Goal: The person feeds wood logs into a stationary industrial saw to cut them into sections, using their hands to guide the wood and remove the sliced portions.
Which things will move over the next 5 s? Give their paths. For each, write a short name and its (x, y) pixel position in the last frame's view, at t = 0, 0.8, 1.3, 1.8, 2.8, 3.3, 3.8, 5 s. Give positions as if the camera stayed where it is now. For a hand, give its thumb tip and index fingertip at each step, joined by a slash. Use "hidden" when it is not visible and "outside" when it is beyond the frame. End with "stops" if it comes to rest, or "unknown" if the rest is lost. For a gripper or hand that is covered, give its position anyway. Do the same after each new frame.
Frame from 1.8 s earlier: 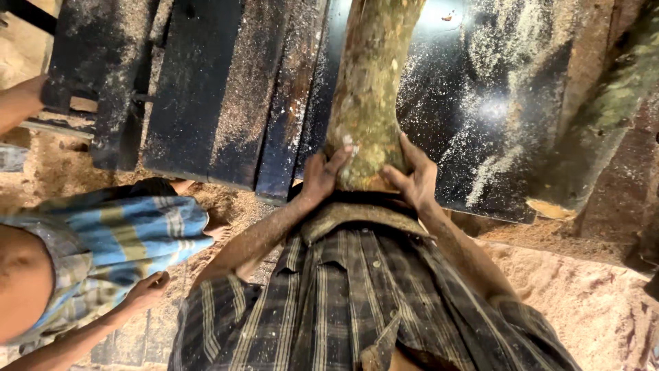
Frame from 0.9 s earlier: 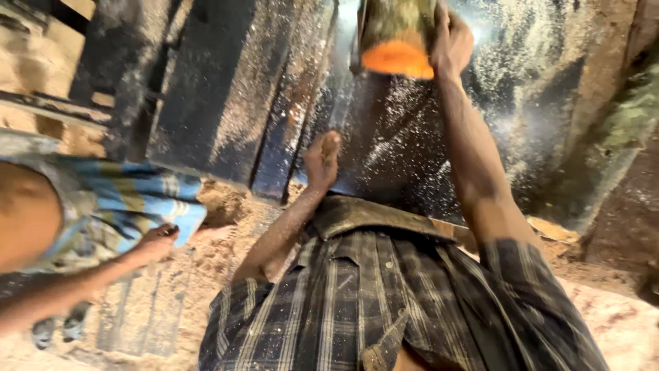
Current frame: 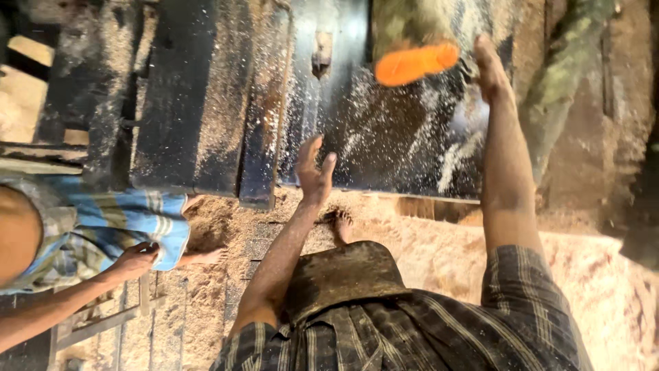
thick mossy log with orange cut end: (414, 39) (357, 225) (355, 201) (353, 176) (354, 100) (350, 53) hidden (332, 209)
long dark metal saw guide fence: (266, 108) (266, 108) (266, 108) (266, 108) (266, 108) (272, 136) (274, 149) (253, 171)
left hand: (334, 154)/(321, 135) (338, 327)/(322, 276) (336, 304)/(322, 256) (332, 265)/(317, 226) (294, 118)/(280, 96) (262, 203)/(259, 203) (301, 239)/(247, 240) (292, 304)/(291, 276)
right hand: (472, 48)/(473, 43) (366, 355)/(386, 282) (359, 337)/(376, 263) (361, 315)/(380, 233) (361, 160)/(378, 94) (366, 55)/(379, 20) (271, 192)/(281, 155) (316, 262)/(347, 212)

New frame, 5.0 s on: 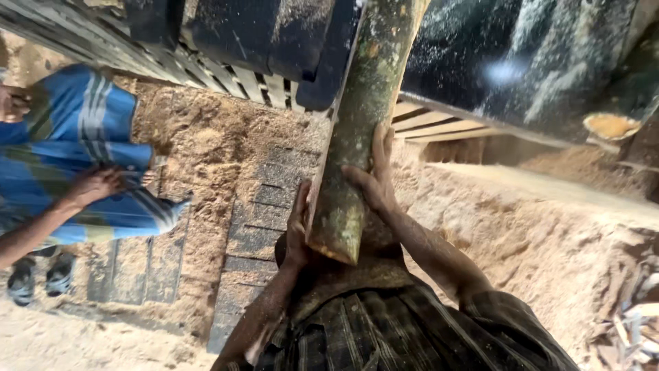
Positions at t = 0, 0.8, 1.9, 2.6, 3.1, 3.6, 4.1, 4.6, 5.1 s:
thick mossy log with orange cut end: (362, 124) (387, 40) hidden hidden hidden hidden hidden hidden hidden
slender green-barked log: (633, 88) (633, 88) (453, 112) (356, 172) (345, 143) (347, 84) (360, 36) (342, 10) outside
left hand: (309, 212)/(307, 188) (350, 99)/(347, 69) (386, 163)/(393, 162) (328, 244)/(333, 242) (322, 291)/(311, 233) (327, 211)/(323, 179) (345, 99)/(341, 88) (333, 64)/(330, 60) (339, 51)/(334, 36)
right hand: (344, 170)/(384, 125) (379, 142)/(390, 90) (389, 168)/(452, 153) (322, 270)/(366, 228) (307, 254)/(357, 213) (315, 174)/(356, 135) (343, 61)/(388, 31) (352, 29)/(369, 18) outside

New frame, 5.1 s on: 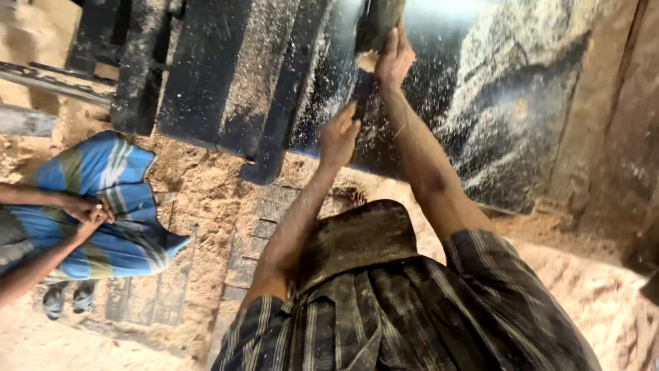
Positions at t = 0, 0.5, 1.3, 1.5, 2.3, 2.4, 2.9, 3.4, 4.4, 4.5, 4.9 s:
slender green-barked log: (378, 29) outside (381, 210) (358, 229) (362, 199) (362, 191) (375, 129) (387, 60) (372, 197) (355, 212) (346, 219)
left hand: (357, 119)/(351, 103) (338, 183)/(330, 167) (353, 325)/(343, 274) (334, 355)/(326, 304) (328, 305)/(325, 275) (329, 287)/(324, 261) (357, 185)/(355, 172) (350, 199)/(337, 175) (352, 299)/(343, 271) (341, 320)/(327, 286) (341, 341)/(315, 282)
right hand: (395, 23)/(402, 12) (498, 31)/(487, 31) (350, 308)/(397, 256) (327, 351)/(372, 293) (327, 302)/(372, 250) (326, 283)/(373, 232) (375, 159)/(398, 131) (443, 46)/(435, 49) (326, 286)/(376, 239) (313, 313)/(364, 261) (311, 306)/(360, 256)

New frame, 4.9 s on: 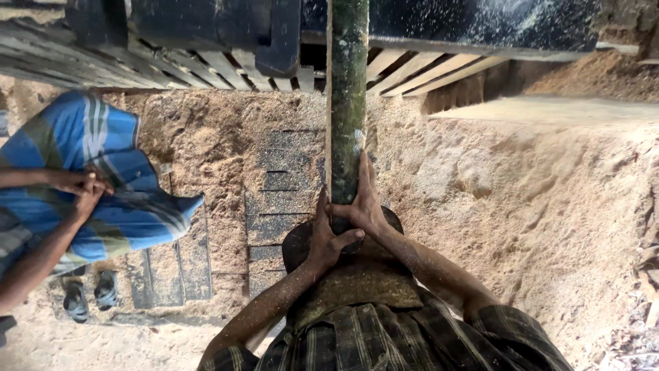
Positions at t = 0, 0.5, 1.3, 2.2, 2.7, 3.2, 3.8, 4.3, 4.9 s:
slender green-barked log: (348, 113) (347, 121) (338, 87) (331, 38) outside hidden hidden hidden hidden
large dark rough-barked log: hidden hidden hidden hidden hidden hidden (598, 111) (477, 106) (492, 119)
long dark metal saw guide fence: (282, 39) (282, 39) (282, 39) (282, 39) (282, 39) (282, 39) (282, 39) (282, 39) (286, 89)
left hand: (363, 232)/(327, 185) (367, 236)/(328, 185) (329, 147)/(315, 124) (306, 52)/(300, 23) outside outside (544, 186)/(522, 165) (396, 177)/(386, 157) (287, 125)/(269, 127)
right hand: (327, 211)/(369, 151) (329, 212)/(369, 157) (314, 127)/(363, 78) (326, 52)/(348, 19) (330, 60)/(345, 39) (498, 173)/(507, 160) (620, 174)/(593, 169) (411, 196)/(416, 176) (392, 159)/(401, 143)

